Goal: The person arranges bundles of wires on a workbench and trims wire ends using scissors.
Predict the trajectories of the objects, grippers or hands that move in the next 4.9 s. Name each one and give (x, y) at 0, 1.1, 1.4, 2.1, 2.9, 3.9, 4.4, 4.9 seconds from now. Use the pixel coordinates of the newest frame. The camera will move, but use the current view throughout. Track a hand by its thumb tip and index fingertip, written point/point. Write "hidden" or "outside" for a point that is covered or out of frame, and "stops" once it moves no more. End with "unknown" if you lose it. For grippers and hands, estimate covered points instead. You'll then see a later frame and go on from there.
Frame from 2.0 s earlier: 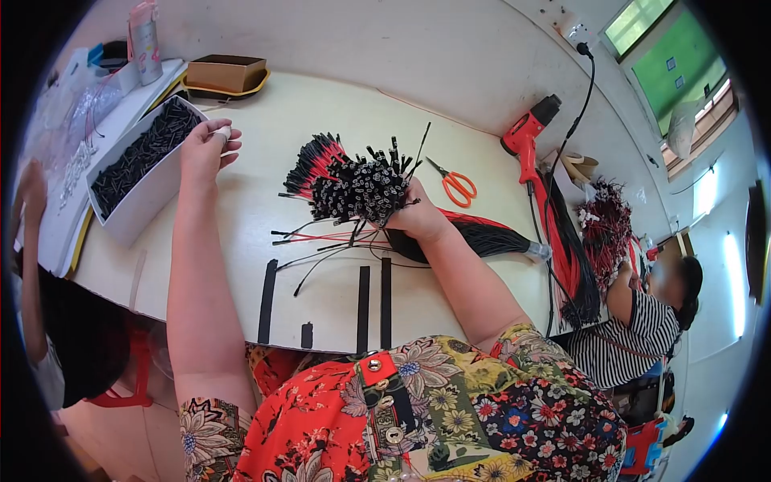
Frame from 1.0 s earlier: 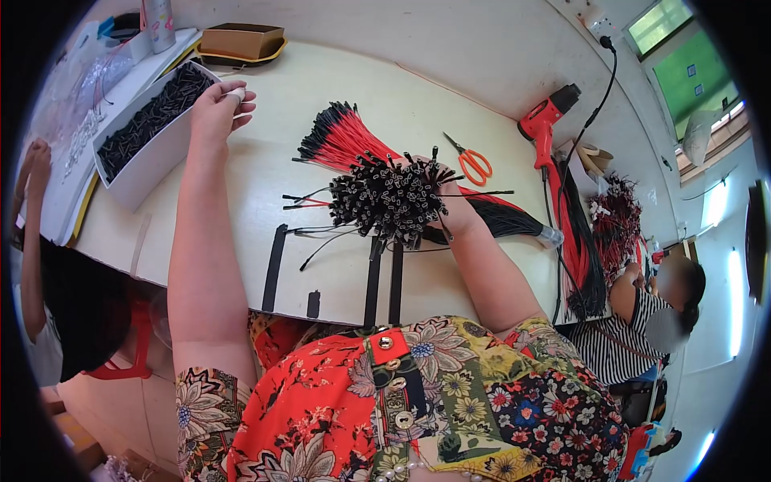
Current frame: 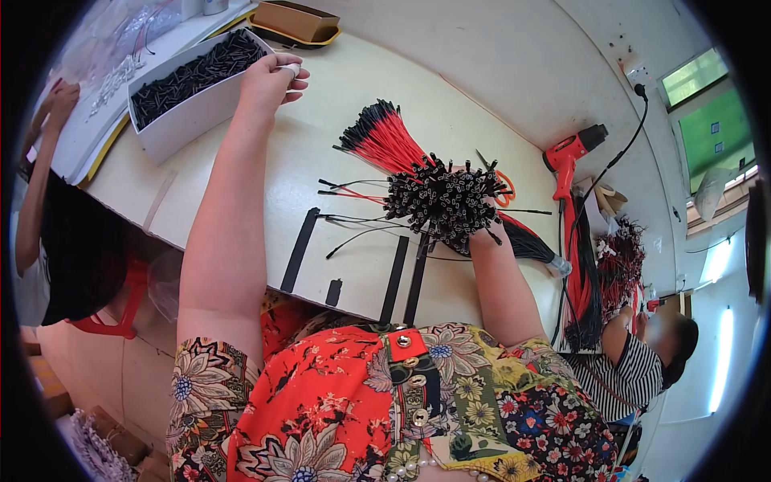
black wire bundle: (446, 201) (469, 199) (473, 200) (465, 208) (473, 216) (472, 200) (474, 222) (474, 222)
right hand: (433, 192)/(428, 172) (433, 189)/(430, 178) (453, 191)/(445, 173) (439, 193)/(438, 195) (447, 190)/(450, 198) (445, 193)/(436, 167) (460, 189)/(453, 153) (506, 179)/(505, 174)

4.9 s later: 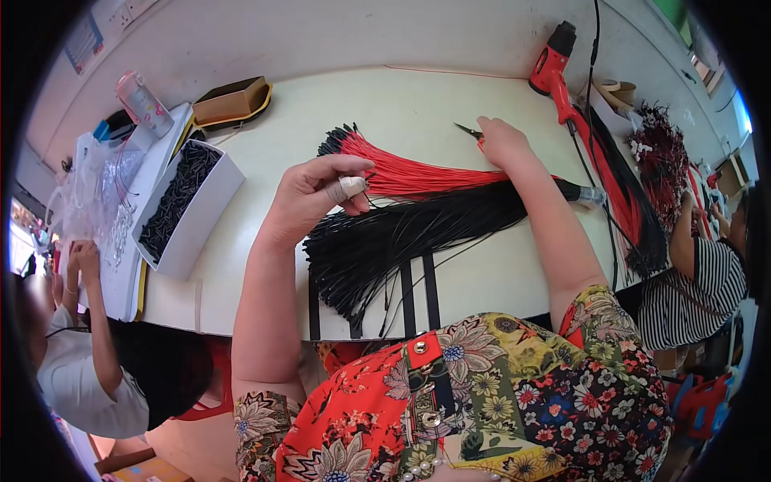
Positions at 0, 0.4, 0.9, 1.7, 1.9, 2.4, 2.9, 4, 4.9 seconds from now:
orange-handled scissors: (477, 137) (481, 133) (423, 183) (414, 203) (414, 204) (421, 197) (416, 207) (406, 199) (403, 199)
left hand: (361, 182)/(362, 174) (353, 179)/(354, 173) (350, 179)/(348, 170) (348, 187)/(351, 179) (348, 190)/(350, 183) (347, 187)/(348, 180) (346, 189)/(348, 179) (348, 171)/(348, 161) (352, 171)/(350, 163)
right hand: (488, 135)/(486, 130) (485, 130)/(482, 118) (422, 182)/(407, 158) (415, 204)/(400, 177) (416, 205)/(401, 181) (414, 201)/(402, 175) (408, 209)/(396, 183) (406, 198)/(399, 171) (400, 193)/(396, 171)

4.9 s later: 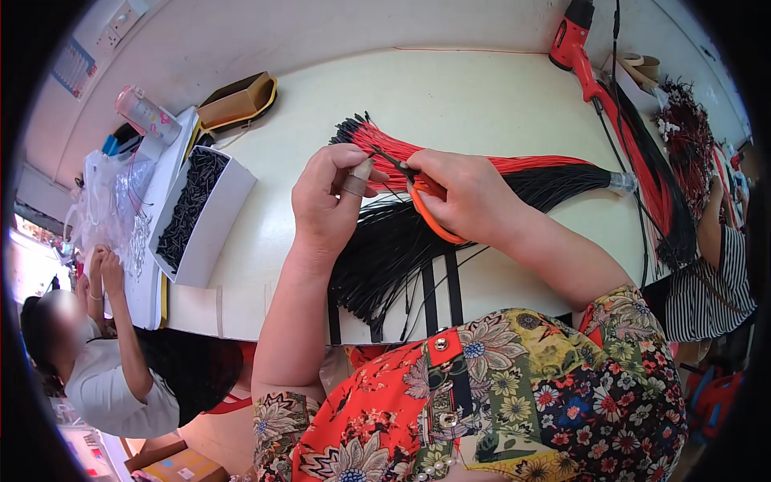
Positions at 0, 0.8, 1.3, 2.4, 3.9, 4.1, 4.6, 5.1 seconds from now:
red wire bundle: (398, 151) (398, 151) (398, 151) (359, 159) (424, 117) (430, 116) (445, 119) (443, 119)
orange-handled scissors: (419, 192) (443, 154) (500, 125) stops
left hand: (365, 165)/(361, 156) (327, 149)/(334, 149) (301, 146)/(308, 160) (308, 152)/(310, 158) stops
right hand: (417, 185)/(411, 162) (440, 148)/(438, 137) (442, 162)/(440, 130) (402, 157)/(398, 153) (425, 140)/(413, 117) (433, 146)/(413, 114) (449, 149)/(421, 117) (445, 147)/(423, 115)

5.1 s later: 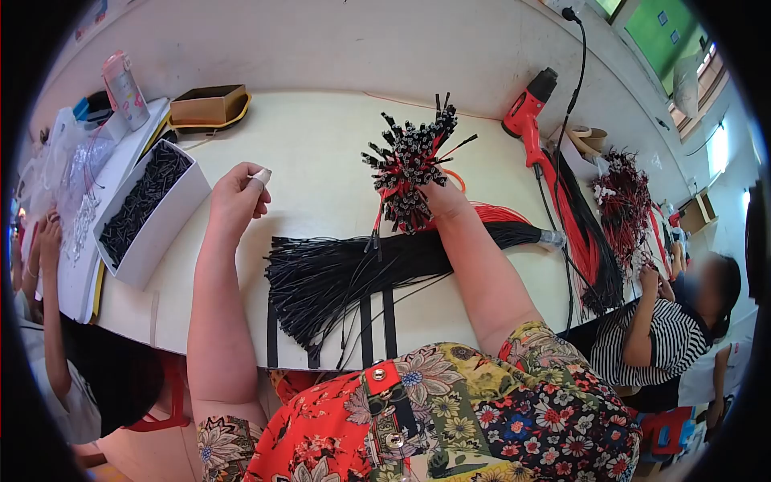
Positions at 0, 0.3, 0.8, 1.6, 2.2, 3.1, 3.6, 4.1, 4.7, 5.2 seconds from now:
red wire bundle: (413, 169) (412, 166) (409, 154) (394, 156) (391, 151) (393, 148) (390, 148) (384, 150) stops
left hand: (266, 174)/(268, 178) (266, 173)/(267, 178) (270, 166)/(275, 161) (349, 194)/(348, 177) (338, 203)/(339, 199) (337, 182)/(342, 163) (337, 187)/(345, 164) (336, 177)/(341, 160) (338, 180)/(339, 163) (338, 181)/(338, 172)
right hand: (399, 194)/(387, 161) (396, 192)/(386, 164) (403, 156)/(386, 157) (378, 186)/(373, 159) (383, 186)/(375, 161) (382, 187)/(376, 162) (381, 183)/(374, 161) (381, 194)/(369, 158) (381, 196)/(368, 160) (376, 192)/(365, 164)

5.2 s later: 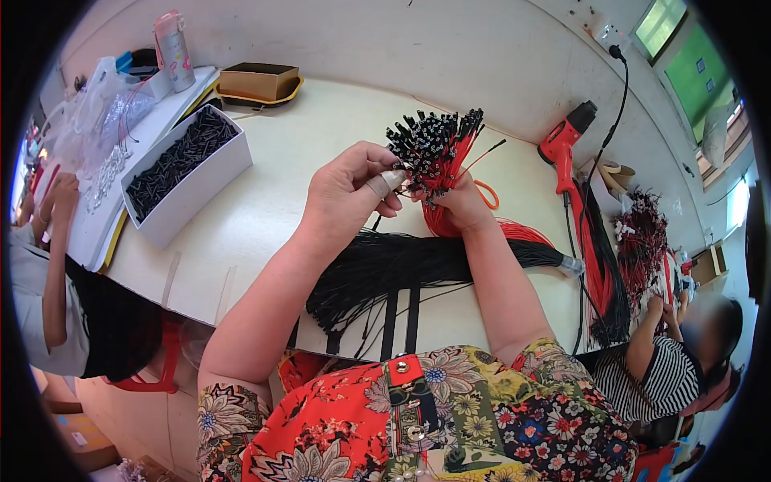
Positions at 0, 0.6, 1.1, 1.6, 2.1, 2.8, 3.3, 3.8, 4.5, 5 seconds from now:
red wire bundle: (438, 154) (436, 151) (411, 199) (419, 211) stops
orange-handled scissors: (487, 193) (487, 193) (487, 193) (487, 193) (487, 193) (487, 193) (454, 187) (450, 191) (457, 209) (456, 213)
left hand: (394, 174)/(396, 166) (383, 168)/(388, 162) (369, 164)/(371, 161) (380, 150)/(377, 133) (391, 160)/(389, 156) (374, 154)/(379, 150) (394, 177)/(395, 174) (388, 177)/(391, 173) (386, 185)/(395, 180) (389, 190)/(399, 185)
right hand: (422, 192)/(415, 163) (422, 191)/(414, 166) (410, 187)/(402, 160) (412, 161)/(401, 175) (386, 168)/(376, 179) (376, 180)/(369, 179) (461, 190)/(457, 175) (430, 201)/(422, 176) (443, 211)/(428, 186) (442, 214)/(430, 191)

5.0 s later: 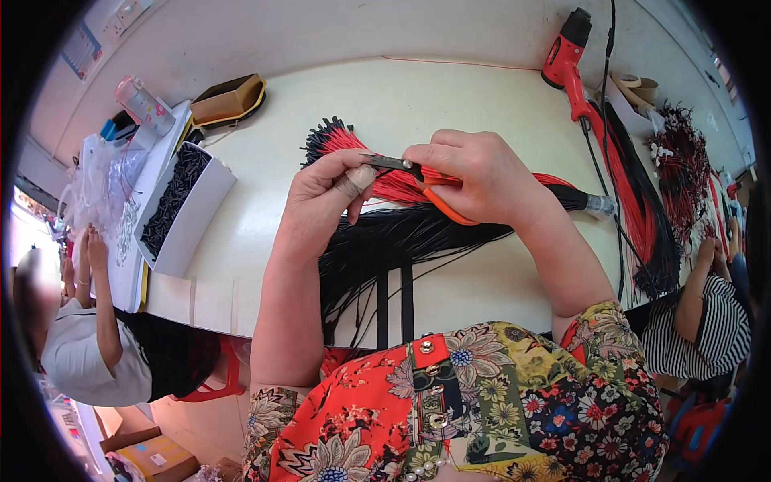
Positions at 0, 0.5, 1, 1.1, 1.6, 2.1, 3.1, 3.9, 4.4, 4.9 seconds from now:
orange-handled scissors: (431, 184) (441, 167) (426, 185) (425, 186) (429, 184) (432, 186) (437, 182) (437, 183) (445, 171) (439, 172)
right hand: (436, 178)/(411, 158) (436, 166)/(426, 144) (431, 179)/(413, 159) (430, 181)/(412, 161) (428, 182)/(412, 161) (427, 188)/(411, 162) (434, 180)/(414, 157) (433, 182)/(416, 159) (430, 170)/(420, 151) (426, 170)/(417, 150)

